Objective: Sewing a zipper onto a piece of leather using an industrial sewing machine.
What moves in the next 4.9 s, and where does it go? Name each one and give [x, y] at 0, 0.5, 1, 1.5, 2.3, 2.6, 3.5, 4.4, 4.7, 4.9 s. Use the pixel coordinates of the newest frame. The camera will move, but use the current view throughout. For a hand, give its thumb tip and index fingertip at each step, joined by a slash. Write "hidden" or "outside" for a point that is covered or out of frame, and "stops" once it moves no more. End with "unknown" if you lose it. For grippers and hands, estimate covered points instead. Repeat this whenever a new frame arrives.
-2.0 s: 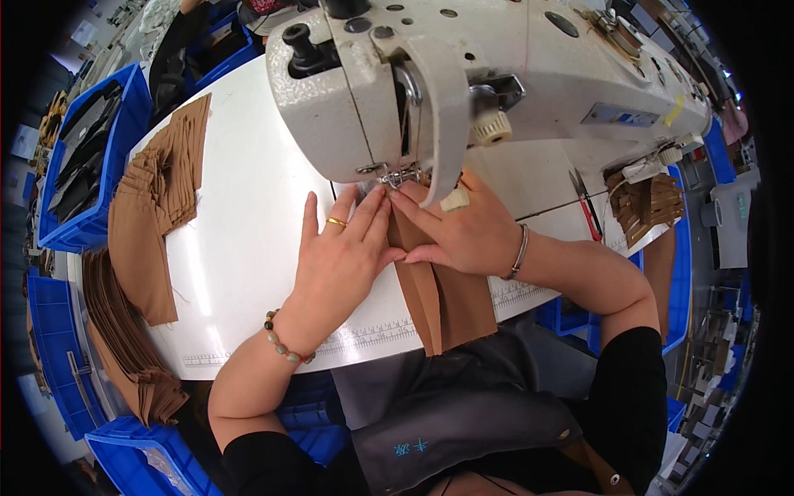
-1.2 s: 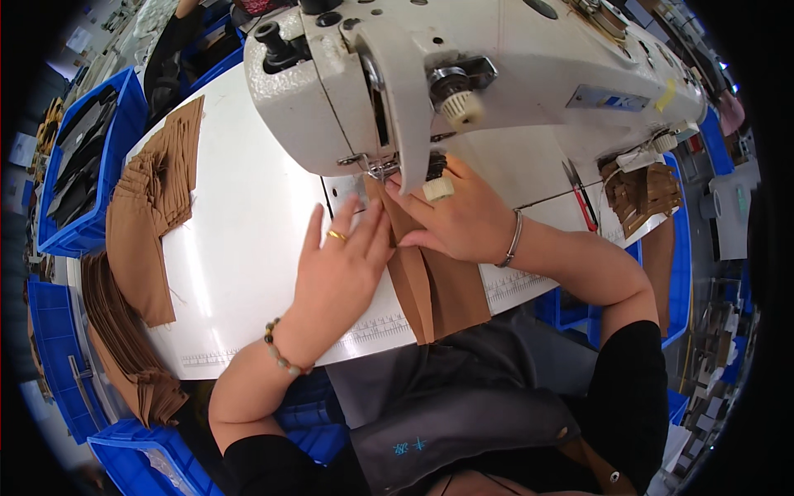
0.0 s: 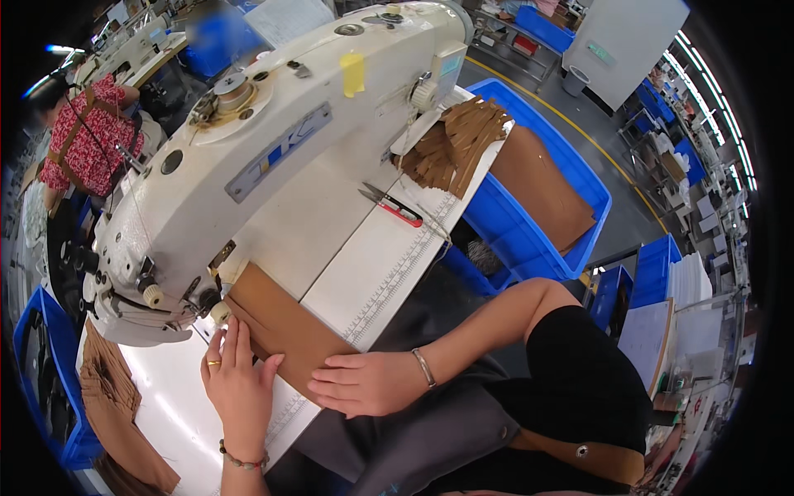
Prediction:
folded brown rectangular lining piece: [288, 325] [290, 329] [288, 335] [295, 333] [320, 343] [323, 342] [325, 343] [329, 348] stops
brown zipper with gold teeth: hidden hidden [471, 112] [296, 336] [295, 352] stops
left hand: [277, 358]/[238, 326] [279, 358]/[238, 326] [277, 360]/[237, 328] [289, 356]/[247, 322] [289, 364]/[243, 330] [286, 368]/[243, 329] [285, 363]/[243, 327] [290, 365]/[242, 325] stops
right hand: [348, 405]/[320, 391] [465, 107]/[457, 101] [468, 109]/[462, 99] [308, 339]/[291, 339] [278, 328]/[254, 326] [276, 329]/[257, 324] [279, 332]/[259, 327] [290, 336]/[260, 326] stops

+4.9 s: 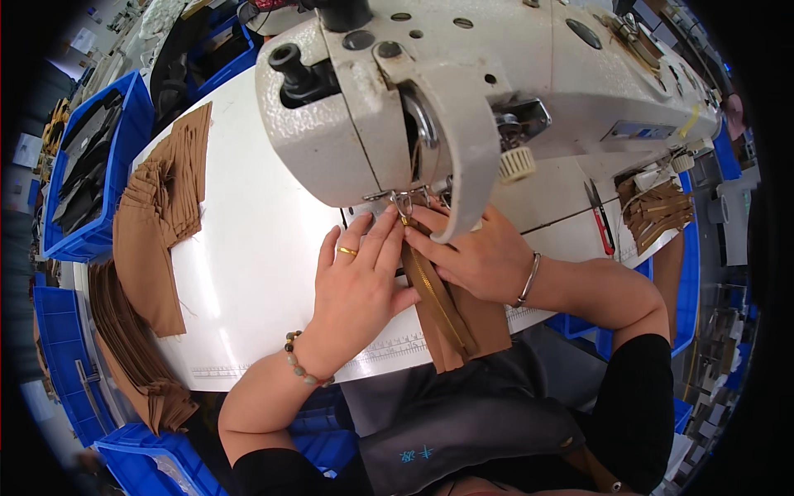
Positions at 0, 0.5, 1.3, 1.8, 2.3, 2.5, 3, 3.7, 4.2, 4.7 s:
folded brown rectangular lining piece: [471, 305] [469, 294] [458, 261] [456, 259] [459, 259] [457, 260] [468, 289] [466, 288] stops
brown zipper with gold teeth: [433, 290] [437, 281] [429, 280] [422, 266] [424, 266] [424, 268] [425, 275] [422, 274] [422, 283] [419, 283]
left hand: [411, 294]/[397, 224] [415, 280]/[397, 212] [408, 298]/[426, 255] [425, 327]/[433, 286] [424, 329]/[434, 289] [423, 330]/[433, 289] [420, 333]/[434, 294] outside outside outside
right hand: [435, 266]/[412, 235] [436, 254]/[421, 228] [458, 355]/[449, 336] [451, 354]/[448, 344] [452, 360]/[450, 348] [462, 358]/[467, 345] [421, 270]/[407, 224] [421, 283]/[406, 223] stops

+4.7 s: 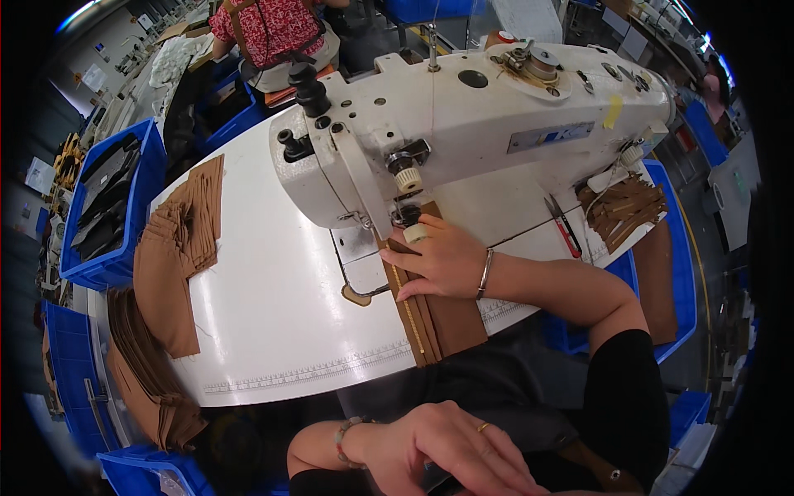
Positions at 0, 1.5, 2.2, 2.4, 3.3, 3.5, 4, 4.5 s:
folded brown rectangular lining piece: [442, 303] [446, 295] [442, 304] [465, 315] [478, 321] stops
brown zipper with gold teeth: [404, 303] [415, 288] [411, 298] [414, 309] [420, 315] [418, 315] [418, 313] [414, 303]
large brown leather panel with slot: hidden [135, 372] [317, 339] [367, 338] [398, 345] [398, 345] [396, 343] [390, 334]
left hand: outside/[491, 494] [119, 347]/[120, 349] [363, 403]/[360, 346] [426, 396]/[424, 335] [390, 291]/[383, 249] [384, 288]/[380, 247] [382, 285]/[380, 244] [375, 264]/[371, 228]
right hand: [401, 302]/[387, 251] [414, 293]/[398, 246] [406, 295]/[393, 250] [421, 272]/[394, 247] [416, 283]/[389, 246] [416, 279]/[392, 249] [417, 281]/[396, 251] [408, 289]/[398, 251]

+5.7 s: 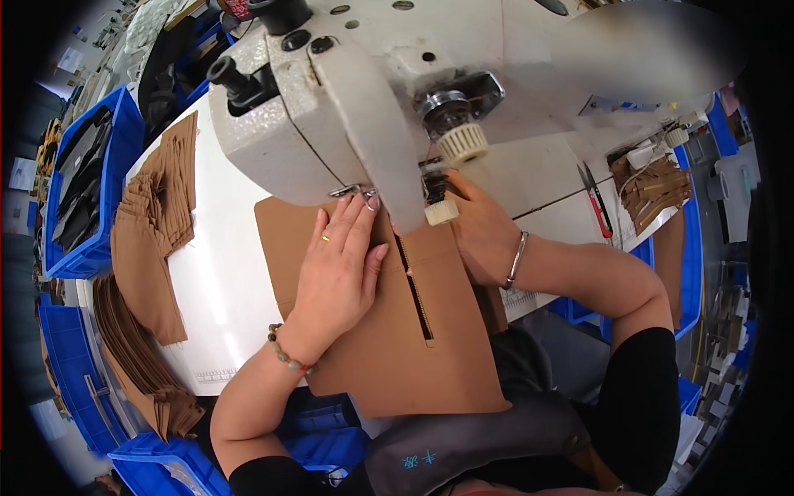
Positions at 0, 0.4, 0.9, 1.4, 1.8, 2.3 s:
left hand: [376, 247]/[372, 200] [374, 253]/[377, 211] [374, 256]/[377, 214] [374, 251]/[377, 212] [377, 246]/[379, 209] [369, 248]/[377, 217]

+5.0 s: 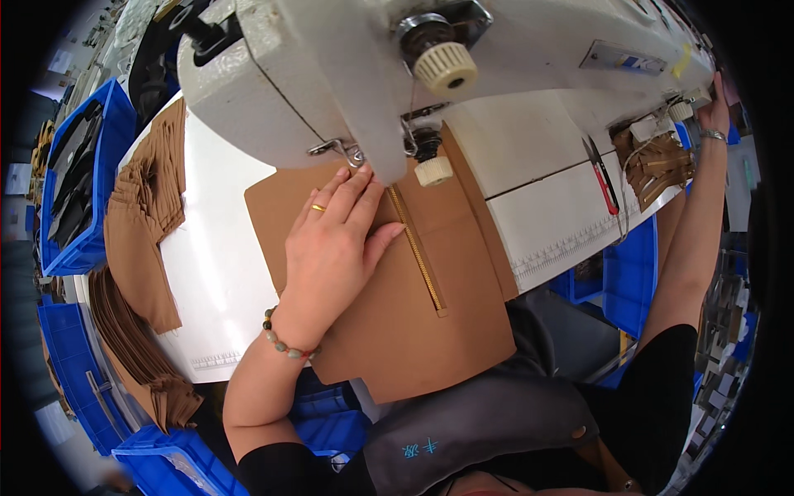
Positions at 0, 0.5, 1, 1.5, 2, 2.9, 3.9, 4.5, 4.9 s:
folded brown rectangular lining piece: [489, 229] [482, 223] [486, 221] [491, 231] [492, 236] [491, 233] [489, 233] [501, 261] [502, 264]
left hand: [392, 226]/[375, 182] [389, 226]/[372, 185] [394, 223]/[375, 183] [399, 230]/[376, 181] [397, 232]/[375, 182] [397, 232]/[374, 184] [396, 230]/[371, 180] [398, 238]/[387, 191] [404, 248]/[389, 195]

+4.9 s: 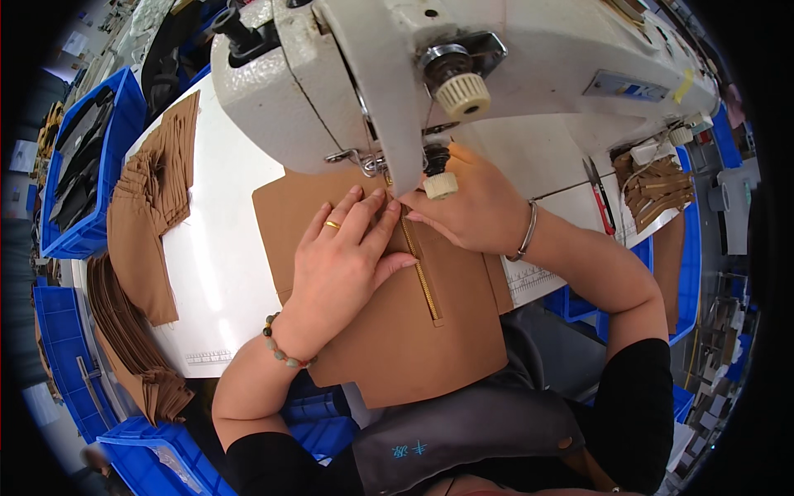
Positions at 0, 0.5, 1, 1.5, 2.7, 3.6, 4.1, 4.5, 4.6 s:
folded brown rectangular lining piece: [499, 278] [496, 275] [496, 273] [497, 272] [480, 245] [481, 225] stops
brown zipper with gold teeth: [414, 255] [412, 249] [411, 245] [410, 234] [400, 223] [411, 235] stops
large brown leather panel with slot: [388, 280] [386, 274] [386, 271] [381, 252] [368, 285] [382, 262] stops
right hand: [414, 221]/[412, 199] [415, 218]/[415, 199] [411, 212]/[414, 192] [440, 216]/[430, 191] [457, 319]/[447, 307] [470, 337]/[452, 314] [468, 336]/[453, 318] [516, 294]/[515, 282] [499, 305]/[494, 293]

